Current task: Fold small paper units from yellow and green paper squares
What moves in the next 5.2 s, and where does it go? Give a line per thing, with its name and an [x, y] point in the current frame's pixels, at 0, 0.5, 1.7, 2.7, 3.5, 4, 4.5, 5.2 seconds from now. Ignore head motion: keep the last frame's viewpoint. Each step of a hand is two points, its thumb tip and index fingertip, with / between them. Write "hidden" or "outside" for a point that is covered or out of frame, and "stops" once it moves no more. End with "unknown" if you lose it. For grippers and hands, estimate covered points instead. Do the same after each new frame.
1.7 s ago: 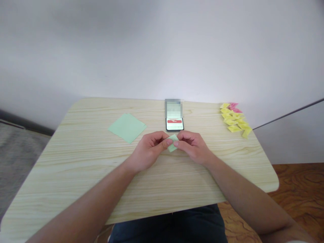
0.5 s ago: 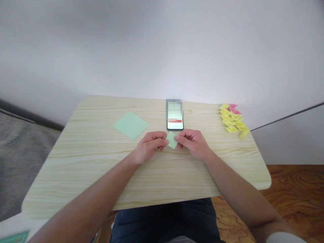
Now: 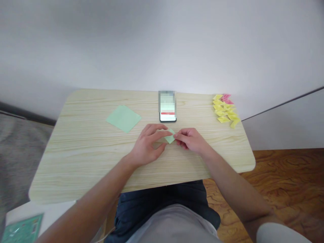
left hand: [165, 143]/[171, 133] [165, 144]/[170, 139] [165, 148]/[169, 146] [164, 147]/[169, 146] [163, 144]/[164, 145] [162, 142]/[162, 141] [162, 142]/[161, 142] [160, 144]/[161, 139]
right hand: [174, 135]/[177, 141] [172, 138]/[174, 142] [175, 148]/[171, 146] [175, 147]/[171, 145] [172, 145]/[168, 142] [171, 140]/[172, 141] stops

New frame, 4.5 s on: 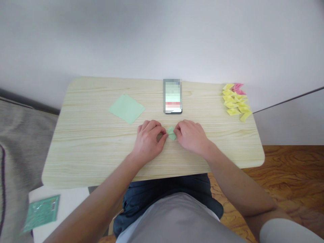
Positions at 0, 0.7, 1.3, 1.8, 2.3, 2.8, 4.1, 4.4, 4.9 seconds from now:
right hand: [176, 129]/[178, 133] [176, 130]/[177, 133] [175, 129]/[176, 132] [180, 133]/[179, 134] [178, 132]/[179, 134] [178, 132]/[179, 133] [176, 133]/[175, 128] [176, 135]/[175, 129] [177, 137]/[176, 134]

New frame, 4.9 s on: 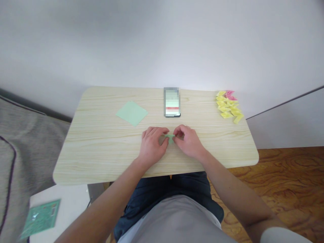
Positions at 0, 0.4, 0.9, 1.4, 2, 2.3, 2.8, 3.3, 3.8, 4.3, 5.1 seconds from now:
small folded green paper: [171, 137] [173, 136] [173, 141] [172, 138] [173, 138] [173, 139] [172, 139] [171, 139] [172, 137] [170, 115] [168, 116]
left hand: [167, 138]/[169, 133] [167, 137]/[170, 136] [169, 143]/[172, 143] [168, 140]/[167, 141] [168, 139]/[167, 139] [168, 139]/[172, 137] [168, 139]/[171, 137] [167, 140]/[170, 137] [167, 139]/[171, 136] [168, 119]/[168, 119] [165, 121]/[166, 120]
right hand: [176, 137]/[175, 135] [173, 136]/[176, 134] [177, 143]/[174, 142] [177, 139]/[178, 140] [178, 139]/[179, 138] [179, 139]/[177, 137] [177, 140]/[175, 139] [174, 140]/[172, 136] [174, 140]/[171, 134] [174, 114]/[171, 115] [175, 118]/[172, 114]

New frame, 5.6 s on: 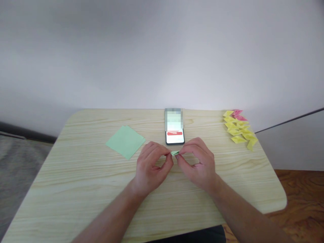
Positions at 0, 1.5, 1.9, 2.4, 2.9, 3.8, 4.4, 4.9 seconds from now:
right hand: [181, 156]/[179, 154] [179, 154]/[177, 150] [177, 155]/[175, 151] [177, 152]/[177, 150] [180, 149]/[175, 152] [177, 155]/[174, 151] [177, 156]/[176, 152] [177, 156]/[175, 153]

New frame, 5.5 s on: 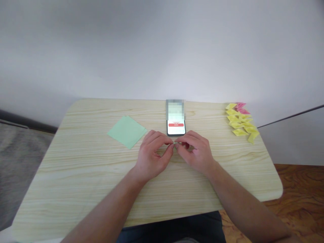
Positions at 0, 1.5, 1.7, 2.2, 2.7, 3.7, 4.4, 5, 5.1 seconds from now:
left hand: [173, 146]/[174, 146] [172, 145]/[174, 146] [172, 145]/[174, 145] [174, 149]/[177, 145] [173, 149]/[175, 149] [173, 146]/[178, 142] [173, 150]/[182, 147] [173, 148]/[177, 142] [173, 146]/[173, 139]
right hand: [178, 145]/[176, 144] [178, 145]/[175, 142] [178, 145]/[176, 141] [179, 147]/[176, 143] [179, 148]/[177, 145] [183, 137]/[185, 135] [180, 140]/[179, 139] stops

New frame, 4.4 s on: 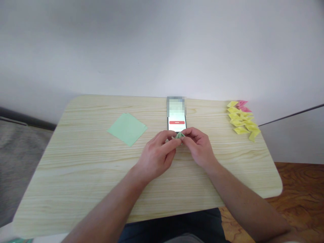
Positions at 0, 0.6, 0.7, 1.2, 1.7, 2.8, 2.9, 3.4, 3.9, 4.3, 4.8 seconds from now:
small folded green paper: [180, 136] [179, 138] [179, 139] [175, 139] stops
left hand: [173, 148]/[183, 145] [174, 146]/[178, 139] [174, 143]/[174, 137] [172, 140]/[173, 136] [172, 140]/[174, 140] [171, 138]/[173, 137] [171, 138]/[173, 137] [173, 139]/[174, 138] [174, 140]/[175, 138] [174, 140]/[173, 139] [174, 140]/[174, 135]
right hand: [180, 137]/[180, 137] [180, 137]/[181, 136] [179, 139]/[180, 137] [179, 140]/[178, 138] [177, 140]/[177, 142] [176, 140]/[177, 139] [176, 141]/[176, 139] [177, 142]/[175, 140] [178, 143]/[175, 140] [178, 142]/[175, 141] [178, 140]/[178, 142]

